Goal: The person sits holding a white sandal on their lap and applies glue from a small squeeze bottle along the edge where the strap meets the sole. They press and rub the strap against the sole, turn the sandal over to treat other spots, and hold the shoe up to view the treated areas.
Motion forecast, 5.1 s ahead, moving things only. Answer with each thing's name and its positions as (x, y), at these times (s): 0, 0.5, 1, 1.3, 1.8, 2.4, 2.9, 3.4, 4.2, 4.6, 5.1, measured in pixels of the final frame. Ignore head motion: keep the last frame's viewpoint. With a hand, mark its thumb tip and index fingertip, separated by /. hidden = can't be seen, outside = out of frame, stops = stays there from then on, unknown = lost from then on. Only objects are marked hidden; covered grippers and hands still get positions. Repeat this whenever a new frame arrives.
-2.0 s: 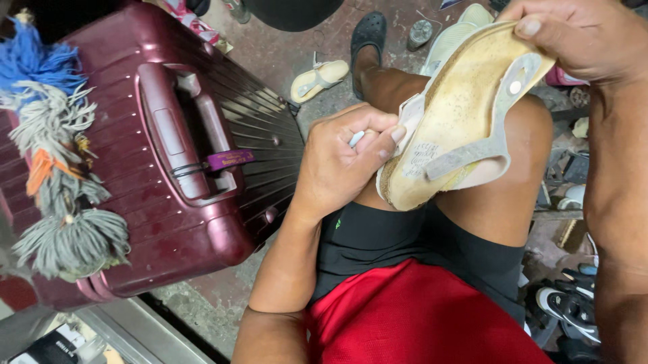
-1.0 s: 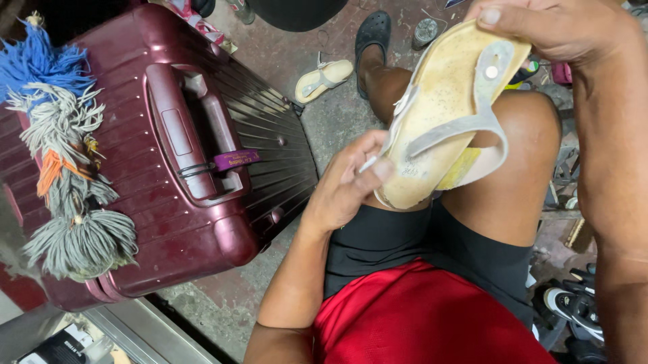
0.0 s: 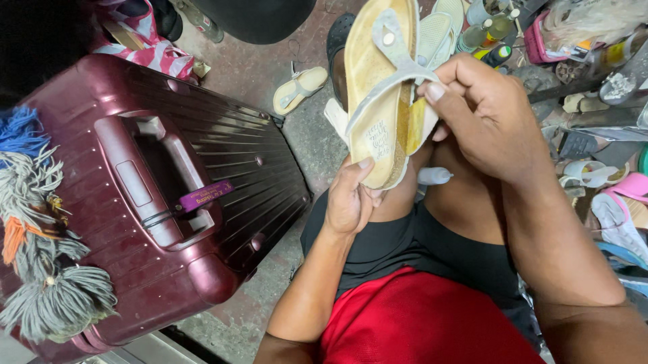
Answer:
white thong sandal with cork sole: (385, 91) (391, 110) (374, 193) (369, 195) (363, 187) (349, 211) (347, 209) (359, 212) (379, 220) (351, 206) (348, 209)
left hand: (367, 160)/(387, 146) (387, 210)/(376, 199) (357, 180)/(344, 148) (353, 183)/(353, 168) (344, 205)/(340, 195) (348, 236)/(335, 225) (348, 232)/(337, 224) (353, 230)/(342, 224) (347, 216)/(347, 209) (307, 203)/(314, 215) (314, 219)/(319, 222)
right hand: (431, 88)/(427, 93) (440, 87)/(424, 73) (362, 170)/(349, 155) (376, 175)/(359, 148) (474, 182)/(465, 158) (404, 224)/(400, 205) (405, 219)/(394, 205) (405, 236)/(405, 206) (422, 224)/(409, 185) (455, 190)/(469, 162) (426, 189)/(434, 172)

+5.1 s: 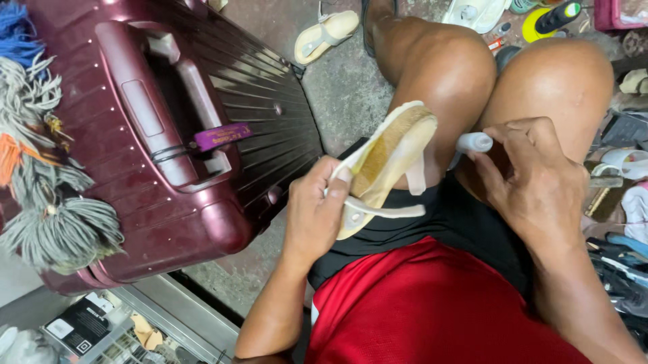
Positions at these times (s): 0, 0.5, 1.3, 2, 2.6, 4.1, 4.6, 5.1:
white thong sandal with cork sole: (383, 167) (405, 166) (407, 172) (413, 172) (416, 172) (417, 169) (415, 169) (413, 165)
small translucent glue squeeze bottle: (474, 144) (496, 155) (482, 176) (481, 184) (480, 186) (510, 167) (477, 189) (527, 152)
left hand: (343, 174)/(347, 178) (381, 184)/(375, 176) (387, 189)/(380, 182) (393, 191)/(386, 184) (394, 192)/(386, 185) (394, 190)/(386, 184) (393, 190)/(385, 183) (388, 186)/(379, 166)
right hand: (476, 153)/(492, 134) (488, 162)/(514, 144) (472, 192)/(476, 163) (471, 194)/(473, 168) (473, 200)/(470, 172) (490, 173)/(503, 144) (470, 198)/(466, 170) (515, 165)/(540, 129)

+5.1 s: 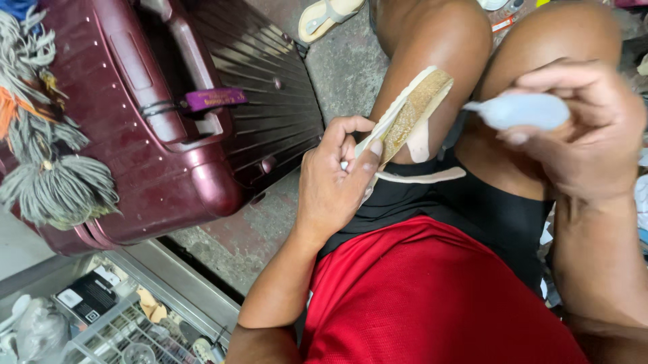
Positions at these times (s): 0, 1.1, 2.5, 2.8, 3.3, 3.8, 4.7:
white thong sandal with cork sole: (403, 126) (387, 125) (401, 113) (422, 131) (432, 148) (448, 151) (444, 155)
small translucent glue squeeze bottle: (520, 111) hidden (573, 13) stops
left hand: (377, 148)/(369, 129) (377, 154)/(364, 98) (382, 143)/(377, 94) (398, 152)/(401, 107) (411, 169)/(412, 127) (432, 165)/(436, 124) (436, 164)/(440, 131)
right hand: (509, 129)/(536, 88) (574, 54)/(595, 50) unknown

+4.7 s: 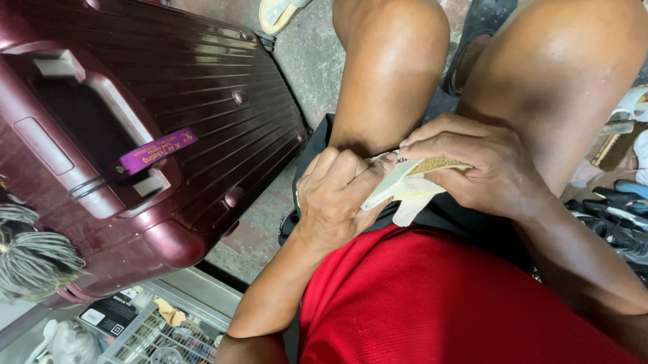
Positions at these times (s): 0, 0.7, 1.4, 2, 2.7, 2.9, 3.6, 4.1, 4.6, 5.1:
white thong sandal with cork sole: (403, 178) (395, 180) (389, 176) (389, 148) (364, 102) (400, 126) (415, 119) (440, 109) (447, 76) (468, 68)
left hand: (396, 189)/(393, 159) (392, 184)/(389, 159) (390, 181)/(389, 160) (395, 256)/(355, 212) (438, 175)/(420, 129) (442, 200)/(411, 130) (466, 188)/(433, 118) (479, 194)/(442, 122) (483, 173)/(448, 117) (483, 192)/(446, 121)
right hand: (419, 173)/(407, 151) (409, 163)/(399, 155) (411, 158)/(404, 158) (445, 142)/(459, 140) (441, 196)/(459, 147) (469, 185)/(432, 101) (474, 174)/(443, 94) (461, 179)/(460, 95) (495, 149)/(461, 78) (523, 116)/(448, 84)

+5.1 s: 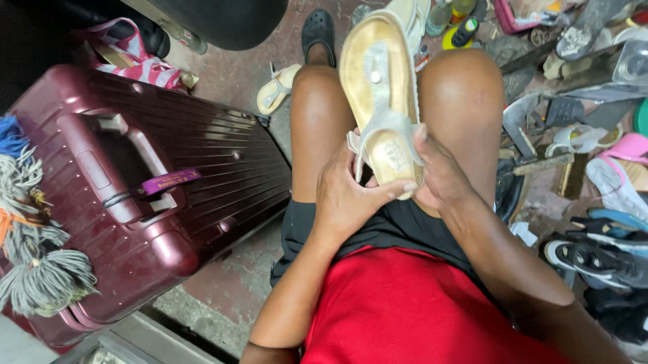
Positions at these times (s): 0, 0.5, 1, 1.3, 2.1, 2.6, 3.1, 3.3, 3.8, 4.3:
white thong sandal with cork sole: (383, 104) (389, 94) (380, 52) (376, 71) (335, 80) (333, 78) (330, 91) (322, 102) (311, 107) (297, 117)
small white bottle cap: hidden (322, 180) (310, 138) (334, 116) hidden hidden hidden hidden hidden hidden
left hand: (410, 185)/(377, 140) (359, 171)/(340, 133) (332, 123)/(342, 96) (345, 129)/(368, 86) (342, 117)/(344, 81) (355, 108)/(361, 89) (354, 136)/(344, 75) (358, 150)/(345, 69) (336, 169)/(340, 76) (331, 157)/(324, 69)
right hand: (426, 130)/(381, 121) (445, 104)/(385, 100) (449, 63)/(371, 67) (442, 75)/(367, 96) (369, 144)/(383, 87) (370, 126)/(378, 91) (368, 145)/(389, 90) (360, 160)/(384, 95) (350, 167)/(368, 96) (379, 131)/(366, 99)

